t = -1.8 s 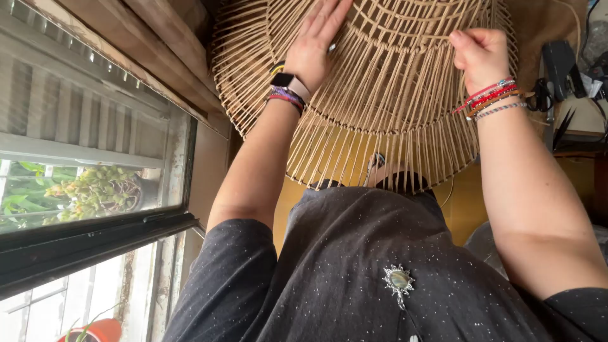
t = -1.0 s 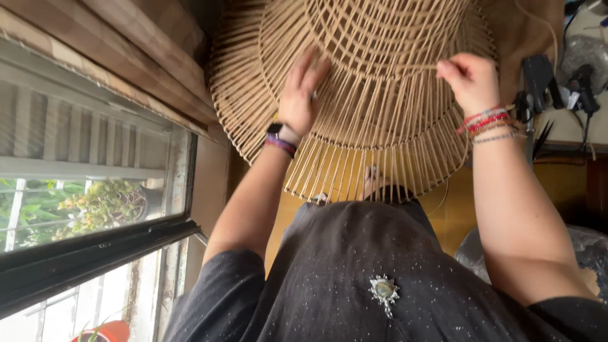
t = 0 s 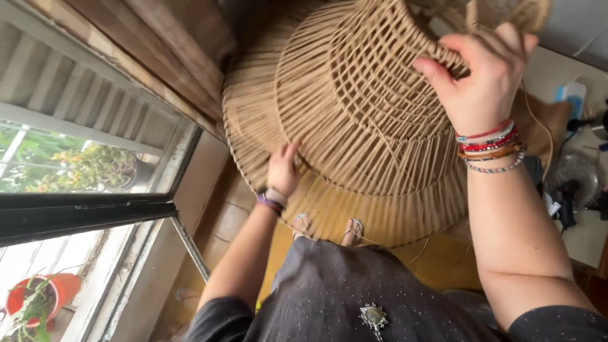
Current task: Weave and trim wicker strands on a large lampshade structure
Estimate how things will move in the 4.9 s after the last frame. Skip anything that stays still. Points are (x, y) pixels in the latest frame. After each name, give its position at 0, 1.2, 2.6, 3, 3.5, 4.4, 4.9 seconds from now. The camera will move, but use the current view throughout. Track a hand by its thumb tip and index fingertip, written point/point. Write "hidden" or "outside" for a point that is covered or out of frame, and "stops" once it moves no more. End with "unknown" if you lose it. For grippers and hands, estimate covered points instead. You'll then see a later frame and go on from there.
long wicker weaving strand: (392, 157) (392, 157) (328, 90) (330, 86) (323, 82) (336, 103) (350, 114)
left hand: (291, 169)/(302, 138) (310, 115)/(341, 82) (333, 77)/(352, 76) (329, 91)/(348, 79) (307, 72)/(340, 58) (306, 72)/(341, 68) (327, 93)/(348, 92)
right hand: (407, 61)/(440, 47) (407, 94)/(407, 70) (351, 145)/(358, 106) (351, 146)/(357, 108) (330, 144)/(345, 111) (358, 134)/(357, 133) (372, 141)/(374, 139)

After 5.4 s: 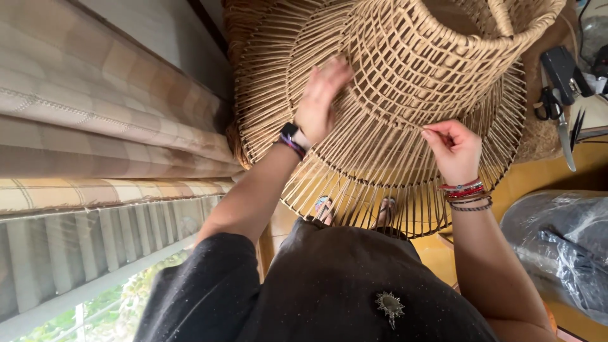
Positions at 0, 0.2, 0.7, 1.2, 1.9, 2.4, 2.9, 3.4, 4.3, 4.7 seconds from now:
long wicker weaving strand: (404, 124) (406, 125) (409, 124) (410, 123) (463, 133) (467, 128) (516, 152) stops
yellow and black needle-nose pliers: hidden hidden hidden (309, 132) (346, 156) (372, 172) (374, 174) hidden hidden hidden
left hand: (326, 96)/(357, 72) (322, 95)/(355, 62) (323, 93)/(356, 67) (363, 116)/(386, 105) (388, 177)/(398, 164) (399, 142)/(436, 106) (412, 135)/(435, 108) (449, 138)/(473, 114) (460, 132)/(492, 84) (459, 133)/(491, 85)
right hand: (423, 130)/(426, 127) (423, 131)/(426, 128) (426, 132)/(429, 133) (430, 127)/(433, 124) (499, 149)/(495, 153) (493, 123)/(484, 108) (480, 106)/(465, 104) (500, 124)/(498, 89) (515, 67)/(503, 61) (503, 58)/(495, 61)

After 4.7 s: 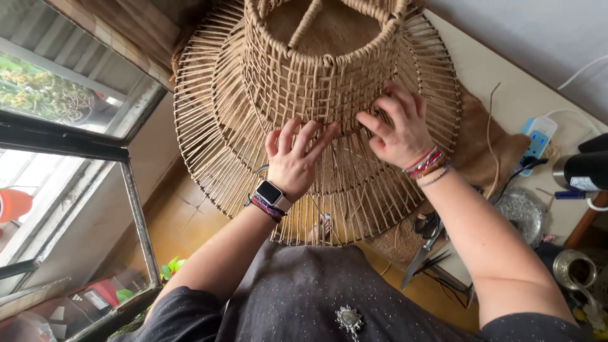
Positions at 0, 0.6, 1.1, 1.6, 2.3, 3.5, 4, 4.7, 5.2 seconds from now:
long wicker weaving strand: (316, 195) (316, 195) (316, 195) (316, 195) (316, 195) (316, 195) (316, 195) (285, 185) (239, 160)
yellow and black needle-nose pliers: hidden hidden (246, 163) (239, 163) hidden hidden hidden (184, 137) (102, 109)
left hand: (297, 151)/(335, 127) (289, 141)/(317, 121) (289, 136)/(320, 120) (274, 140)/(302, 117) (259, 112)/(287, 100) (240, 100)/(260, 92) (248, 100)/(261, 89) (217, 154)/(250, 155) (169, 103)/(179, 105)
right hand: (383, 129)/(357, 114) (373, 140)/(351, 114) (370, 138)/(346, 115) (383, 134)/(364, 111) (391, 123)/(380, 101) (277, 146)/(278, 105) (277, 150)/(278, 112) (311, 239)/(321, 245) (251, 205)/(257, 205)

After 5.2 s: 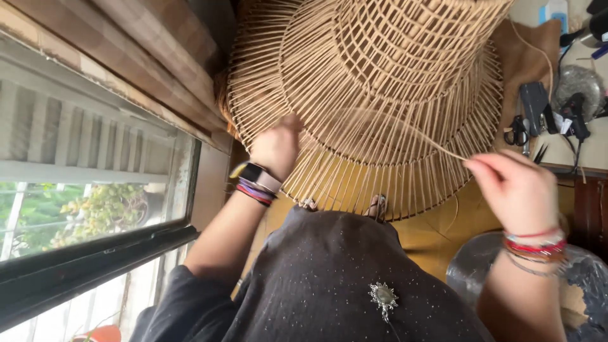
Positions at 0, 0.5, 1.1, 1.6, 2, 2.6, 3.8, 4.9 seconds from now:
long wicker weaving strand: (418, 135) (390, 125) (382, 155) (380, 127) (379, 125) (384, 134) (380, 141) (300, 95)
yellow and black needle-nose pliers: (239, 169) (222, 169) (290, 166) (246, 168) (256, 161) (260, 168) hidden (402, 140)
left hand: (297, 130)/(305, 129) (286, 136)/(281, 118) (355, 159)/(351, 147) (308, 151)/(297, 159) (318, 154)/(322, 147) (318, 156)/(312, 135) (377, 142)/(376, 144) (367, 97)/(365, 95)
right hand: (464, 162)/(466, 160) (427, 150)/(430, 149) (395, 153)/(395, 150) (435, 143)/(435, 143) (420, 143)/(422, 142) (414, 143)/(415, 142) (397, 137)/(396, 137) (402, 167)/(388, 160)

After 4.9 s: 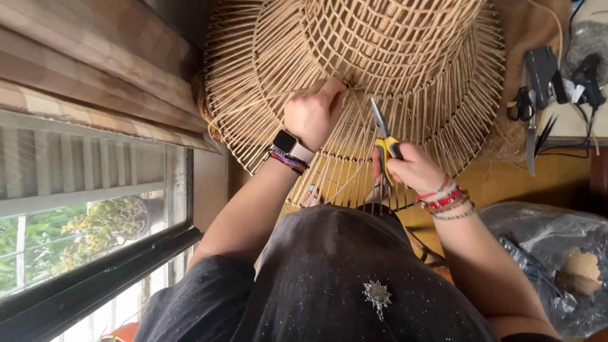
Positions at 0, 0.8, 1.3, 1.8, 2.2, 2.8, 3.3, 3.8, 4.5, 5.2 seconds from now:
large woven wicker lampshade: (363, 52) (363, 52) (363, 52) (363, 52) (363, 52) (363, 52) (363, 52) (363, 52) (395, 47) (376, 35)
long wicker weaving strand: (280, 94) (373, 99) (300, 109) (307, 110) (320, 109) (331, 104) (329, 102) (331, 98) (433, 79) (364, 91)
yellow and black needle-nose pliers: (385, 141) (423, 143) (416, 131) (421, 110) (457, 115) (434, 104) (475, 98) (452, 90) (501, 81) (423, 118)
left hand: (345, 97)/(343, 94) (346, 98)/(341, 89) (368, 104)/(363, 106) (374, 101)/(366, 100) (410, 104)/(401, 105) (392, 102)/(387, 104) (429, 94)/(421, 95) (414, 97)/(411, 101) outside outside
right hand: (387, 170)/(372, 163) (423, 169)/(432, 149) (431, 149)/(410, 147) (439, 127)/(436, 113) (472, 136)/(465, 123) (454, 120)/(437, 121) (495, 115)/(482, 104) (482, 100)/(457, 110) (512, 90)/(512, 81) (431, 129)/(432, 123)

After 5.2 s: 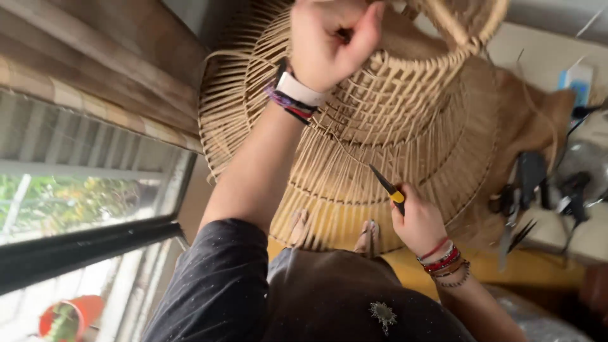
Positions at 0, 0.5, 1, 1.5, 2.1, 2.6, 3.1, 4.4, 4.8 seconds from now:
large woven wicker lampshade: (359, 112) (350, 115) (350, 115) (350, 115) (348, 119) (375, 112) (379, 118) (372, 111) (377, 111)
long wicker weaving strand: (347, 152) (336, 158) (258, 60) (267, 66) (262, 65) (290, 65) (290, 62) (381, 160) (400, 180)
yellow and black needle-nose pliers: (392, 192) (374, 191) (350, 187) (351, 182) (363, 181) (379, 179) (464, 221) (301, 170) (301, 168)
left hand: (380, 7)/(349, 51) (323, 88)/(318, 75) (316, 146)/(309, 147) (321, 153)/(314, 150) (376, 107)/(367, 83) (436, 58)/(416, 69) (424, 73)/(411, 75) (314, 169)/(305, 162) (314, 170)/(306, 164)
right hand: (397, 204)/(399, 199) (377, 202)/(379, 190) (352, 212)/(338, 205) (352, 205)/(342, 200) (369, 196)/(370, 191) (385, 192)/(383, 188) (460, 232)/(466, 224) (405, 177)/(407, 179) (421, 206)/(418, 214)

